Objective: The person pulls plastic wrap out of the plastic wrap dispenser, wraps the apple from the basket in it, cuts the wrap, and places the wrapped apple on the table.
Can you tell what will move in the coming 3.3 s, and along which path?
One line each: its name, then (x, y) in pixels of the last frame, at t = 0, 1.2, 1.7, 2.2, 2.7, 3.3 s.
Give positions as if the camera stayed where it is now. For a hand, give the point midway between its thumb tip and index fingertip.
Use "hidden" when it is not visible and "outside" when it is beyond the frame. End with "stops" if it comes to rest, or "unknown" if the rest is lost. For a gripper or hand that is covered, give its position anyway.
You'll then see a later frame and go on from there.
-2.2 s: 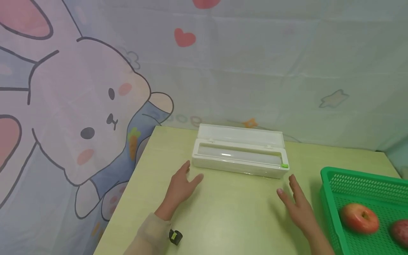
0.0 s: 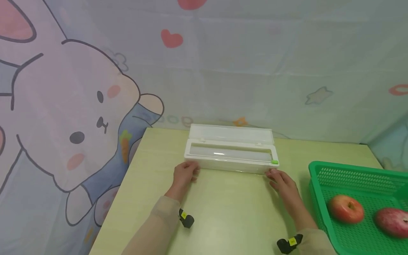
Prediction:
clear plastic wrap sheet: (232, 166) (234, 166) (234, 167) (234, 165) (236, 156) (237, 149)
left hand: (204, 162) (205, 159) (205, 160) (201, 157) (203, 146) (203, 136)
right hand: (271, 167) (269, 168) (270, 167) (271, 164) (273, 154) (276, 143)

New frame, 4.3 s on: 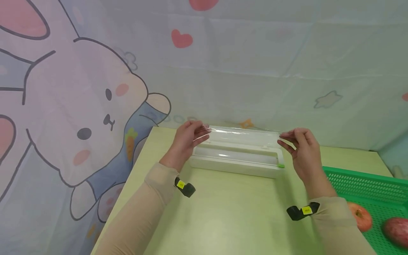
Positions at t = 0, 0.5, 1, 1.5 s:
clear plastic wrap sheet: (242, 141) (243, 138) (244, 134) (246, 129)
left hand: (208, 124) (206, 118) (203, 112) (201, 106)
right hand: (292, 131) (298, 126) (303, 120) (308, 112)

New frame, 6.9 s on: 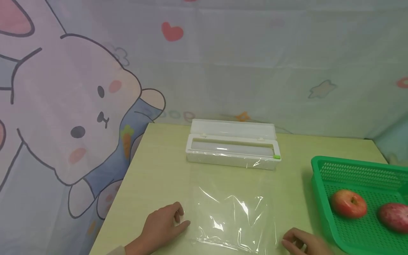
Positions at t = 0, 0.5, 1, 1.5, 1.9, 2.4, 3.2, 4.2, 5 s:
left hand: (192, 214) (207, 196) (214, 185) (216, 181) (215, 181) (216, 182) (216, 183) stops
right hand: (281, 233) (266, 209) (264, 195) (285, 181) (306, 178) (326, 180) (341, 181) (341, 187) (341, 191)

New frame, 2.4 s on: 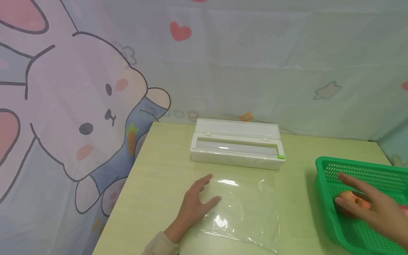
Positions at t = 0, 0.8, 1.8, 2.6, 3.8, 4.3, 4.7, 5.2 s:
red apple: (352, 203) (352, 203) (352, 203) (352, 202) (350, 191) (329, 173) (301, 170) (273, 174)
right hand: (331, 180) (345, 182) (346, 188) (345, 192) (341, 185) (321, 170) (298, 167) (271, 170)

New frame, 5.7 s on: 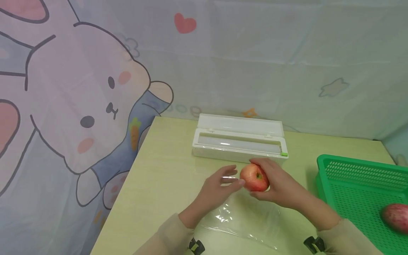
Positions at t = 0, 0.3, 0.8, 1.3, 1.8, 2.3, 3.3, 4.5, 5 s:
red apple: (254, 178) (247, 180) (242, 180) (239, 181) (235, 183) stops
left hand: (243, 170) (242, 170) (242, 170) (238, 172) (234, 173) (232, 174) (228, 175) (204, 223) (201, 216)
right hand: (252, 173) (246, 175) (244, 173) (242, 177) (238, 178) (237, 180) (240, 180) (258, 235) (258, 235)

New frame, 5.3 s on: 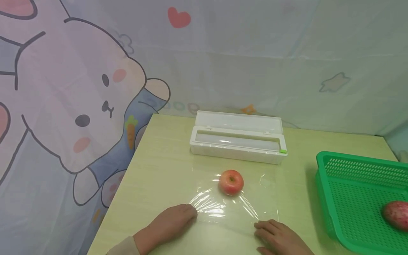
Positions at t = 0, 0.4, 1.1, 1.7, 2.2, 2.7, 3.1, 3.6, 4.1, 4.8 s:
clear plastic wrap sheet: (233, 198) (233, 195) (232, 189) (232, 184) (232, 182) stops
left hand: (200, 211) (202, 205) (202, 193) (202, 177) (205, 168) (207, 168) (220, 166) (235, 169) (235, 168) (236, 179)
right hand: (256, 232) (257, 229) (265, 207) (263, 183) (264, 175) (262, 172) (258, 169) (241, 178) stops

